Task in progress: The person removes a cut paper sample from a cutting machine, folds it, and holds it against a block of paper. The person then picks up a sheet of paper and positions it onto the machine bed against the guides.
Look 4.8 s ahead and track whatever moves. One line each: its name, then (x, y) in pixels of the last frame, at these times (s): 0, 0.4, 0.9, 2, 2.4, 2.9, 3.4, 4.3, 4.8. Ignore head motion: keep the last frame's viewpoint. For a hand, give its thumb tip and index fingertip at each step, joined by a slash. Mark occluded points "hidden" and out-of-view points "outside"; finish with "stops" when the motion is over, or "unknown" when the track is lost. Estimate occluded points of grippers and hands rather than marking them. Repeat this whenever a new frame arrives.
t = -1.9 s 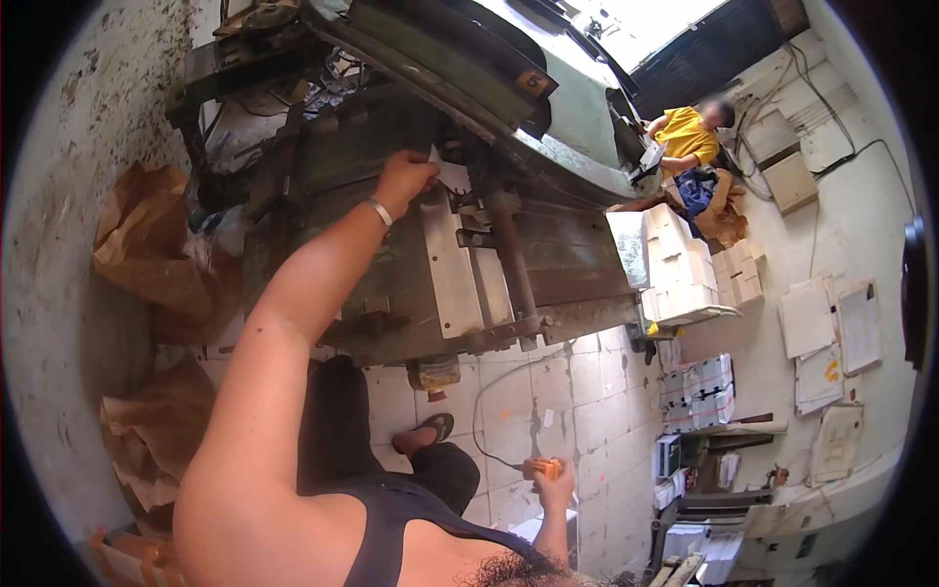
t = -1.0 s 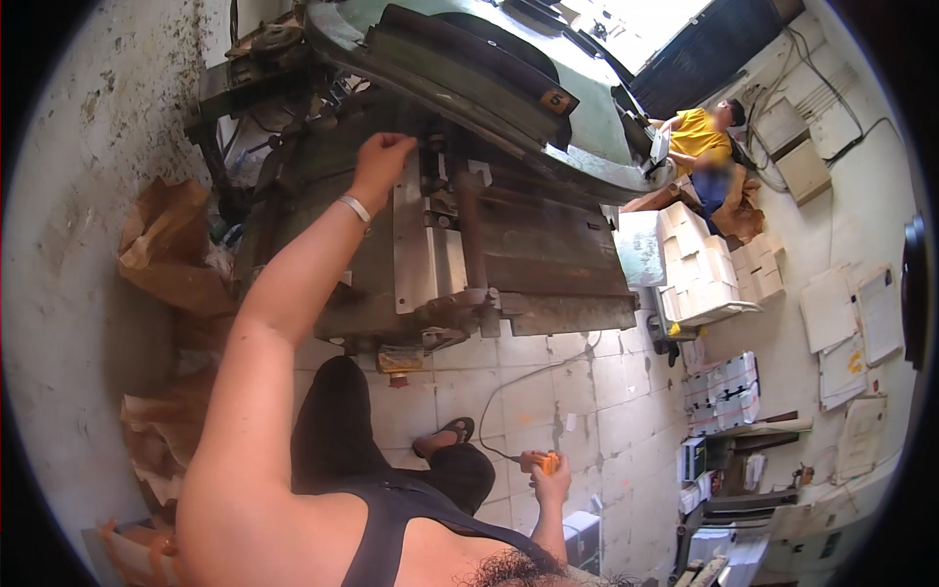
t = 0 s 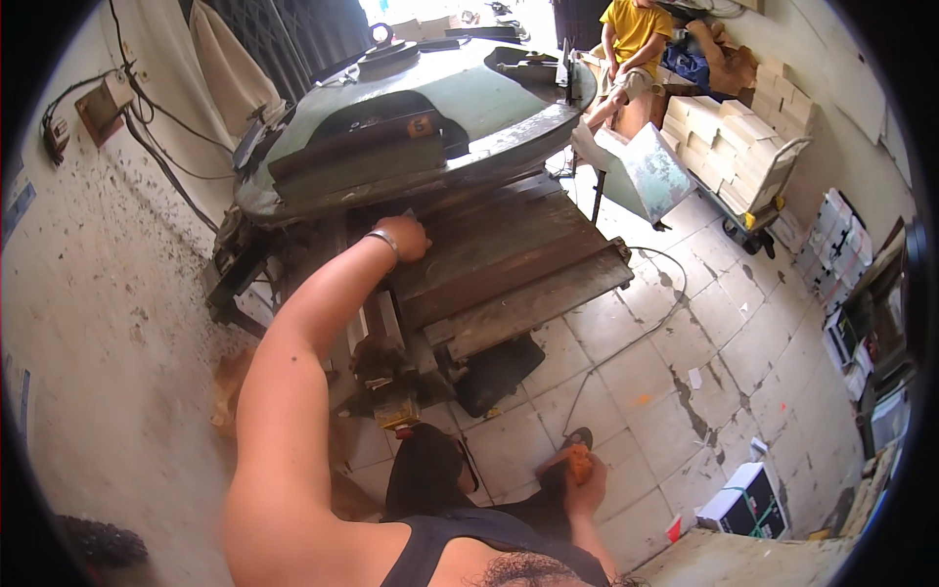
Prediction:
small white paper sample with blue print: (409, 214) (450, 250) (457, 457) (423, 468) (411, 454) (400, 451) (438, 458) (463, 491) (464, 498)
orange corded control switch: (578, 462) (581, 466) (581, 462) (683, 331) (530, 265) (523, 277) (514, 282) stops
left hand: (425, 247)/(422, 231) (444, 284)/(459, 274) (427, 494)/(429, 496) (411, 497)/(406, 500) (408, 488)/(400, 488) (401, 486)/(389, 489) (417, 460)/(416, 446) (448, 495)/(446, 458) (446, 497)/(445, 483)
right hand: (569, 474)/(590, 455) (570, 474)/(592, 457) (574, 468)/(595, 450) (666, 335)/(697, 318) (528, 288)/(518, 254) (527, 305)/(533, 247) (453, 468)/(465, 429) (456, 507)/(465, 475) (454, 510)/(462, 487)

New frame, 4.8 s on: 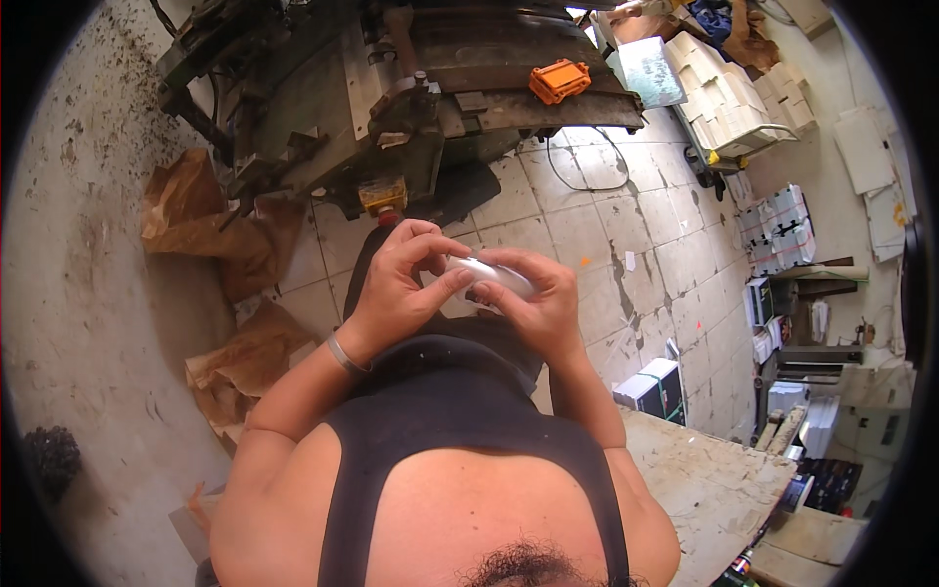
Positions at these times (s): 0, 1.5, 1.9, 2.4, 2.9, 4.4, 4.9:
small white paper sample with blue print: (486, 276) (481, 271) (480, 272) (469, 276) (468, 284) (590, 355) (611, 293)
left hand: (463, 274)/(463, 257) (465, 278)/(462, 234) (467, 281)/(460, 231) (464, 286)/(469, 251) (463, 291)/(466, 276) (583, 361)/(604, 338) (592, 294)/(597, 262)
right hand: (475, 289)/(484, 263) (481, 288)/(491, 245) (476, 293)/(483, 249) (476, 293)/(479, 257) (477, 291)/(475, 272) (583, 373)/(582, 347) (599, 297)/(616, 275)

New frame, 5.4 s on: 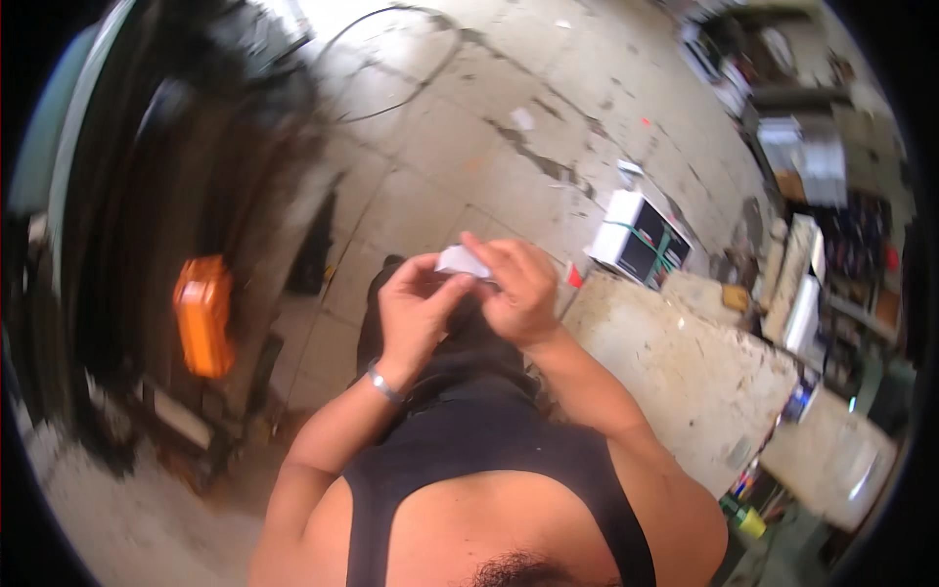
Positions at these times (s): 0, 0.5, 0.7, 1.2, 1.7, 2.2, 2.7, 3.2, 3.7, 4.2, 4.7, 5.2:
small white paper sample with blue print: (464, 263) (614, 153) (696, 140) (735, 83) (802, 143) (784, 143) (801, 157) (795, 206) (798, 229) (800, 230) (803, 226) (801, 233)
cream paper block: hidden hidden hidden (822, 252) (822, 252) (788, 265) (806, 279) (801, 260) (779, 260) (825, 303) (805, 324) (810, 330)
left hand: (465, 275)/(452, 259) (609, 143)/(603, 141) (696, 129)/(694, 123) (739, 72)/(729, 66) (806, 137)/(801, 135) (788, 132)/(781, 133) (806, 148)/(801, 148) (802, 202)/(791, 203) (802, 226)/(798, 228) (803, 230)/(800, 231) (806, 223)/(803, 227) (805, 230)/(800, 235)
right hand: (469, 277)/(467, 235) (770, 236)/(794, 207) (860, 220)/(873, 212) (875, 207)/(887, 211) (833, 246)/(838, 236) (806, 260)/(805, 253) (822, 277)/(822, 273) (817, 279)/(819, 275) (797, 259)/(795, 249) (836, 311)/(837, 313) (815, 328)/(818, 333) (819, 333)/(822, 338)

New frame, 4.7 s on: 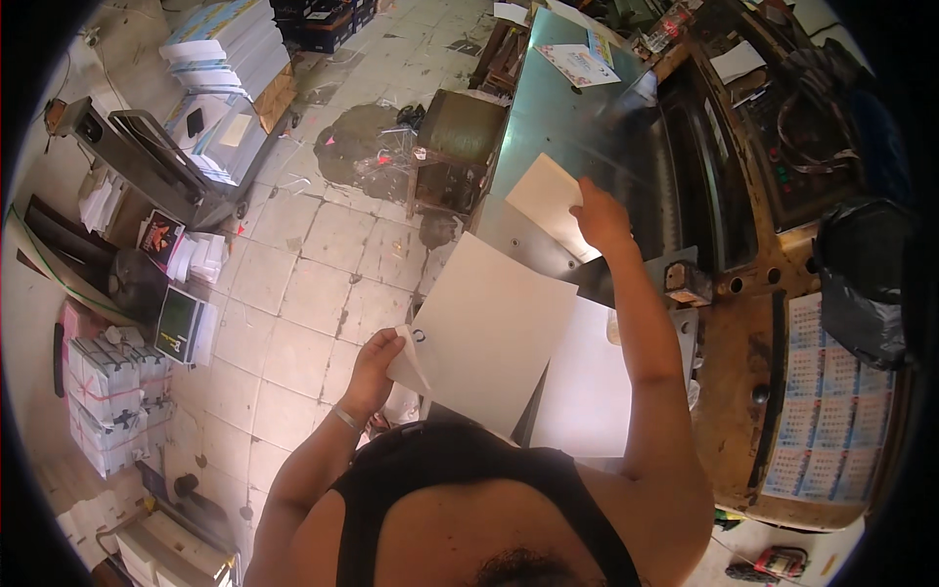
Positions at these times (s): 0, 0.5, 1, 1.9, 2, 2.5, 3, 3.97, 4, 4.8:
small white paper sample with blue print: (411, 360) (427, 363) (398, 315) (457, 207) (460, 194) (505, 192) (456, 332) (319, 501) (316, 502) (308, 506)
cream paper block: (558, 205) (571, 200) (591, 167) (683, 328) (685, 341) (670, 331) (565, 318) (484, 421) (481, 424) (465, 420)
large white paper sheet: (490, 332) (490, 332) (490, 332) (504, 248) (512, 214) (550, 221) (519, 240) stops
left hand: (398, 338)/(406, 335) (414, 346)/(424, 340) (378, 300)/(390, 291) (458, 193)/(451, 190) (460, 180)/(455, 179) (505, 183)/(495, 178) (463, 338)/(481, 308) (330, 508)/(311, 486) (329, 511)/(310, 489) (315, 505)/(291, 499)
right hand: (575, 211)/(582, 192) (587, 205)/(596, 189) (611, 183)/(628, 165) (687, 363)/(719, 349) (687, 373)/(718, 360) (671, 364)/(698, 352) (576, 359)/(604, 319) (479, 440)/(502, 377) (478, 445)/(498, 383) (461, 464)/(488, 394)

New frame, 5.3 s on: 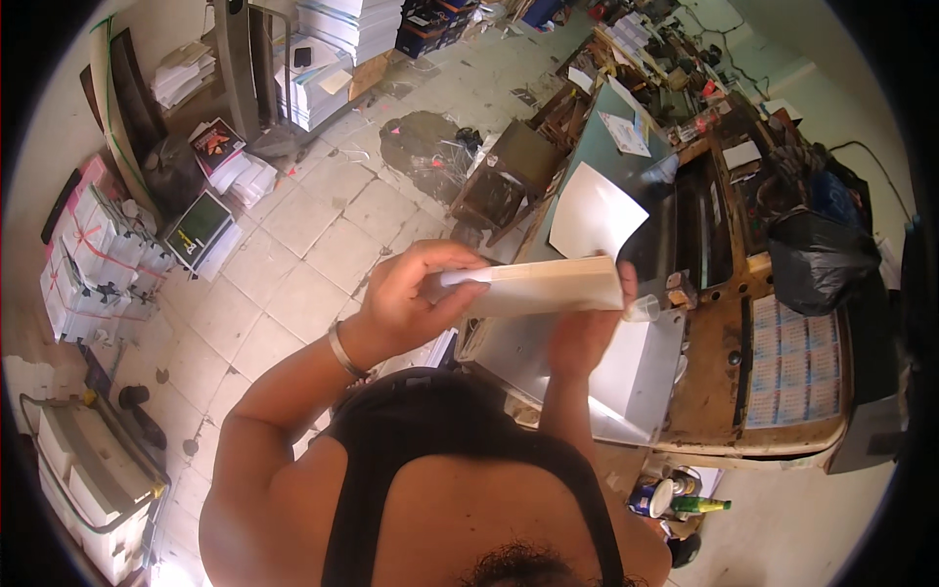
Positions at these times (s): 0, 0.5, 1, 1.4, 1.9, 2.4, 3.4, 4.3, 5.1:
small white paper sample with blue print: (462, 279) (421, 328) (405, 342) (439, 340) (431, 339) (427, 339) (429, 358) (441, 327) (625, 282)
cream paper block: (543, 286) (489, 319) (479, 328) (487, 326) (485, 324) (483, 328) (479, 349) (505, 327) (564, 315)
left hand: (469, 287)/(462, 256) (429, 328)/(435, 307) (429, 340)/(431, 317) (448, 342)/(454, 316) (444, 339)/(452, 314) (440, 340)/(446, 316) (436, 361)/(445, 341) (466, 328)/(477, 313) (581, 229)/(572, 178)
right hand: (590, 303)/(618, 264) (486, 335)/(500, 310) (473, 342)/(486, 325) (467, 337)/(478, 322) (466, 337)/(479, 321) (464, 338)/(475, 323) (457, 360)/(470, 344) (497, 334)/(506, 319) (569, 343)/(578, 339)

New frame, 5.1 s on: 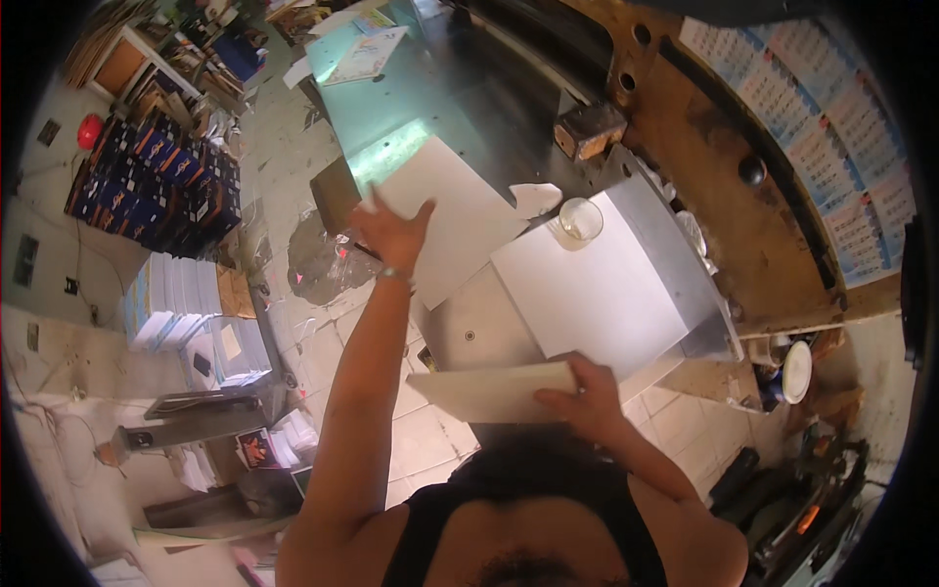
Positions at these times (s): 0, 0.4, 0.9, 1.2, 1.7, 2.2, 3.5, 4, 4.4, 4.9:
orange corded control switch: (807, 518) (807, 518) (807, 518) (807, 518) (807, 518) (807, 518) (807, 518) (807, 518) (810, 510) (791, 540)
cream paper block: (496, 393) (594, 343) (593, 344) (593, 344) (593, 344) (593, 344) hidden hidden hidden hidden
large white paper sheet: (448, 217) (367, 281) (427, 531) (416, 477) (471, 466) (514, 498) (761, 487) (816, 464) (852, 408) (872, 397)
left hand: (432, 206)/(363, 194) (332, 316)/(329, 307) (342, 479)/(338, 471) (407, 498)/(403, 494) (443, 477)/(446, 471) (500, 491)/(502, 487) (757, 452)/(755, 450) (812, 427)/(810, 427) (864, 381)/(865, 379) (878, 375)/(878, 380)
right hand: (536, 394)/(543, 367) (652, 344)/(654, 323) unknown

